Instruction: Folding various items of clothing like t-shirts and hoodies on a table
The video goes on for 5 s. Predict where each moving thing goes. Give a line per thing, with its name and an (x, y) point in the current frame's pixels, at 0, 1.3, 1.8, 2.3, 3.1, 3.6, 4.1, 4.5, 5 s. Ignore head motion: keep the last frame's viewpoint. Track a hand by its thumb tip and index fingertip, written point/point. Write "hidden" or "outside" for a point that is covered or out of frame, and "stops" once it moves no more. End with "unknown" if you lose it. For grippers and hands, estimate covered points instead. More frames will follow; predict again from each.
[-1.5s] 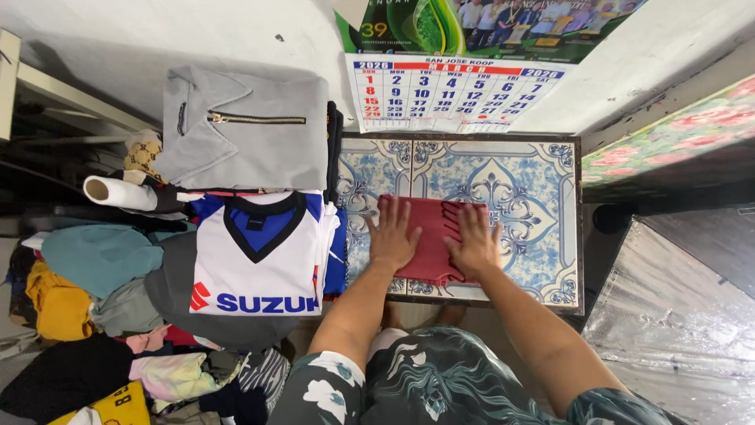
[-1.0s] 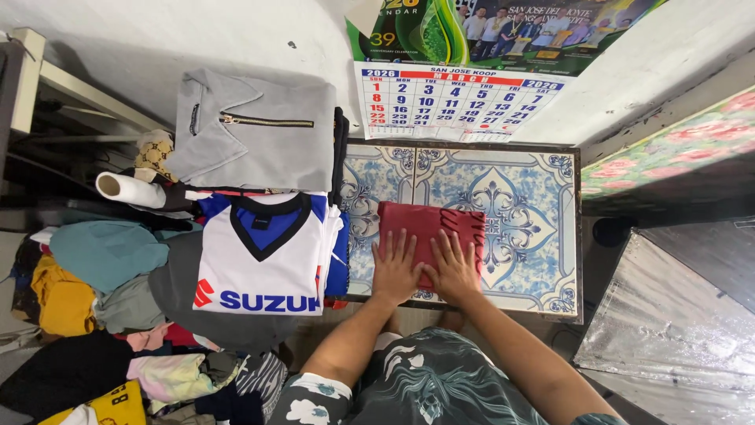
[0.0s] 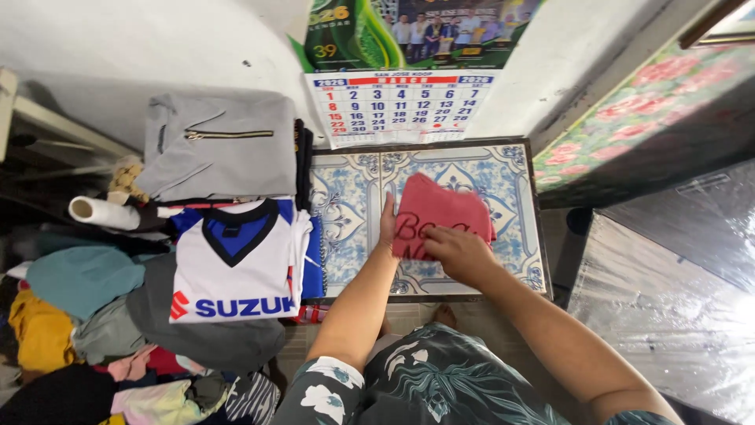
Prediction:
red t-shirt with black lettering: (441, 220) (448, 235) (446, 232) (447, 235) (447, 235) (453, 237) (449, 238) stops
left hand: (394, 194)/(429, 195) (449, 218)/(440, 203) (473, 248)/(462, 218) (446, 227)/(441, 201) (456, 268)/(437, 238) (439, 246)/(410, 232) (440, 240)/(426, 242) (419, 251)/(404, 246) (431, 245)/(421, 242)
right hand: (436, 249)/(421, 246) (453, 197)/(456, 187) (445, 178)/(448, 179) (446, 217)/(443, 195) (469, 212)/(488, 194) (464, 245)/(482, 240) (472, 246)/(485, 240) (476, 244)/(478, 243) (456, 243)/(471, 239)

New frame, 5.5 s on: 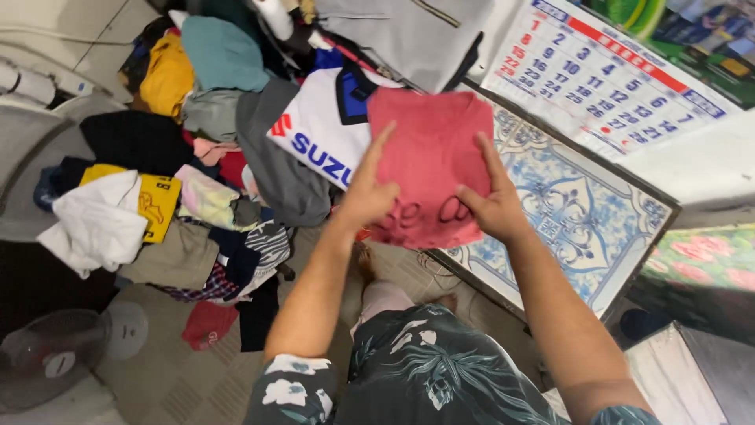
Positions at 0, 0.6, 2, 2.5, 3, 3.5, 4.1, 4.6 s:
red t-shirt with black lettering: (429, 168) (356, 120) (340, 110) stops
pastel tie-dye t-shirt: (208, 198) (208, 198) (208, 198) (208, 198) (208, 198) (203, 191) (194, 184) (215, 187)
left hand: (392, 187)/(384, 121) (305, 108)/(320, 60) (307, 157)/(274, 113) (237, 176)/(233, 170) (236, 209)/(235, 210) (235, 199)/(235, 199) (221, 184)/(217, 181) (176, 215)/(175, 215)
right hand: (463, 187)/(485, 132) (356, 159)/(386, 119) (286, 105)/(292, 68) (278, 116)/(288, 82) (277, 152)/(279, 136) (280, 163)/(277, 149) (285, 163)/(283, 149) (298, 167)/(298, 156)

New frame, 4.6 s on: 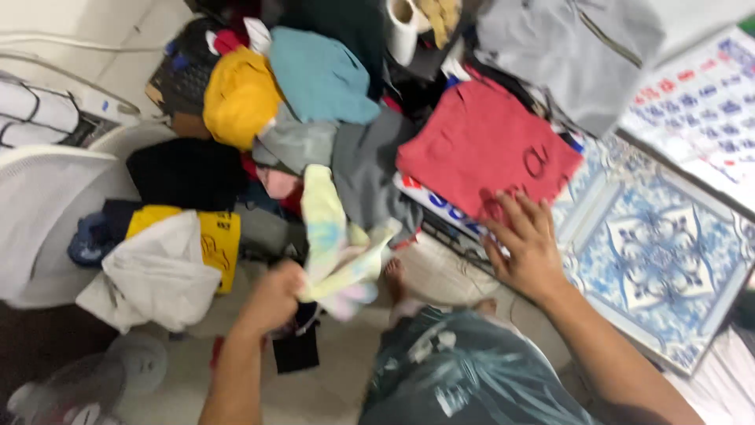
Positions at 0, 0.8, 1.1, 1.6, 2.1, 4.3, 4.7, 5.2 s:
pastel tie-dye t-shirt: (340, 248) outside (720, 337) outside outside outside (695, 258) (653, 254)
left hand: (303, 288)/(300, 287) outside (712, 334)/(700, 317) outside outside outside (730, 107)/(720, 91) (656, 265)/(673, 241)
right hand: (484, 240)/(484, 228) outside outside/(754, 350) (740, 339)/(733, 319) (739, 350)/(737, 327) unknown

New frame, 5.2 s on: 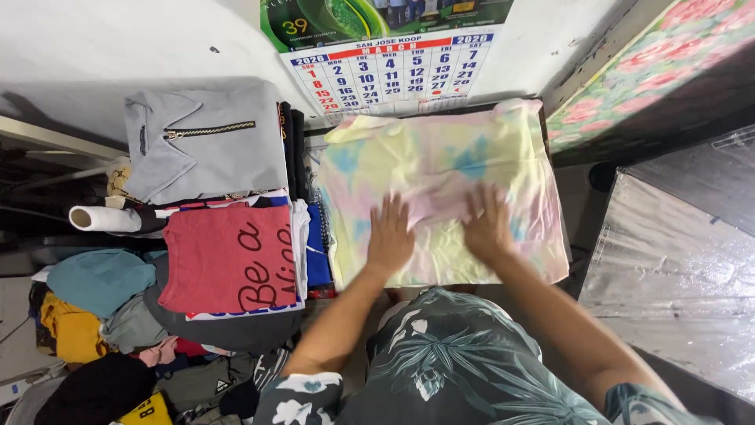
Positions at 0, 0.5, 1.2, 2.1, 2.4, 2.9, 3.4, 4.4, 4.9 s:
pastel tie-dye t-shirt: (439, 198) (439, 198) (439, 198) (451, 211) (449, 211) (452, 203) (452, 203) (450, 188) (443, 185)
left hand: (411, 225)/(404, 200) (383, 246)/(355, 227) (385, 271)/(352, 256) (352, 297)/(355, 297) (351, 303)/(355, 309) (438, 226)/(441, 202) (362, 161)/(336, 149) (345, 111)/(343, 113) (408, 167)/(386, 146)
right hand: (464, 216)/(471, 191) (533, 220)/(568, 205) (534, 206)/(568, 192) (574, 282)/(586, 283) (580, 276)/(586, 274) (442, 216)/(439, 193) (529, 147)/(558, 128) (536, 99)/(546, 103) (470, 161)/(485, 135)

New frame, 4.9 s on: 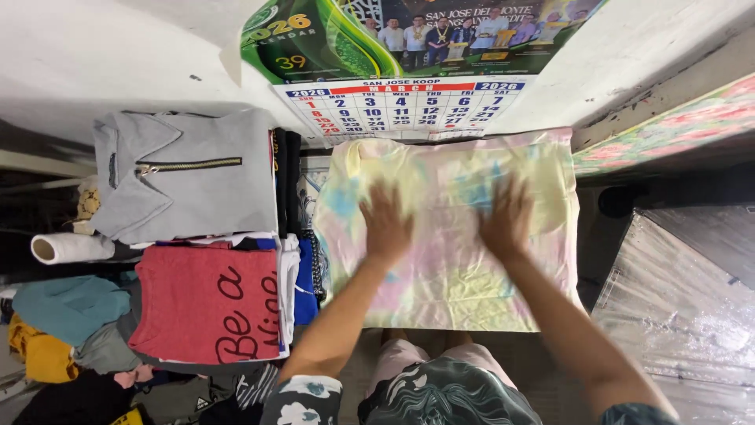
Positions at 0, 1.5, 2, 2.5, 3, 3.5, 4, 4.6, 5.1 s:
pastel tie-dye t-shirt: (448, 234) (448, 246) (447, 255) (446, 231) stops
left hand: (410, 209)/(388, 185) (369, 353)/(364, 342) (344, 328)/(334, 318) (340, 262)/(341, 246) (339, 297)/(317, 280) (331, 292)/(318, 278) (439, 326)/(439, 295) (387, 319)/(367, 291) (357, 288)/(345, 270)
right hand: (480, 204)/(500, 178) (573, 355)/(576, 339) (611, 308)/(599, 302) (599, 236)/(589, 248) (575, 264)/(608, 249) (585, 275)/(600, 273) (447, 315)/(443, 291) (586, 290)/(587, 279) (556, 241)/(560, 215)

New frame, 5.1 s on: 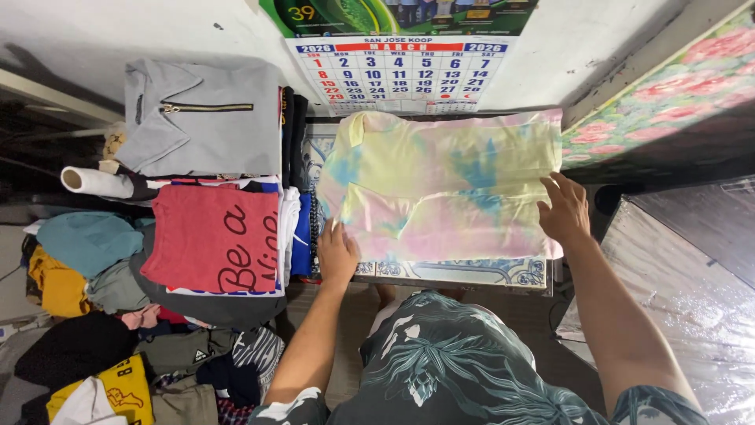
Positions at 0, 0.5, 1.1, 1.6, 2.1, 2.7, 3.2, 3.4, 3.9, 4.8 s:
pastel tie-dye t-shirt: (441, 189) (445, 188) (445, 186) (447, 191) (439, 193) (435, 197) (433, 197) (432, 194) (431, 195) (459, 186)
left hand: (352, 237)/(342, 221) (359, 191)/(355, 190) (348, 246)/(341, 232) (338, 244)/(326, 221) (371, 262)/(368, 251) (337, 238)/(338, 240) (367, 248)/(347, 230) (363, 251)/(358, 238) (387, 245)/(386, 221) (377, 140)/(356, 111)
right hand: (540, 205)/(545, 181) (558, 201)/(556, 190) (555, 248)/(569, 202) (572, 259)/(557, 231) (474, 235)/(477, 223) (402, 240)/(409, 237) (396, 241)/(416, 231) (397, 241)/(413, 232) (393, 253)/(391, 228) (550, 135)/(548, 106)

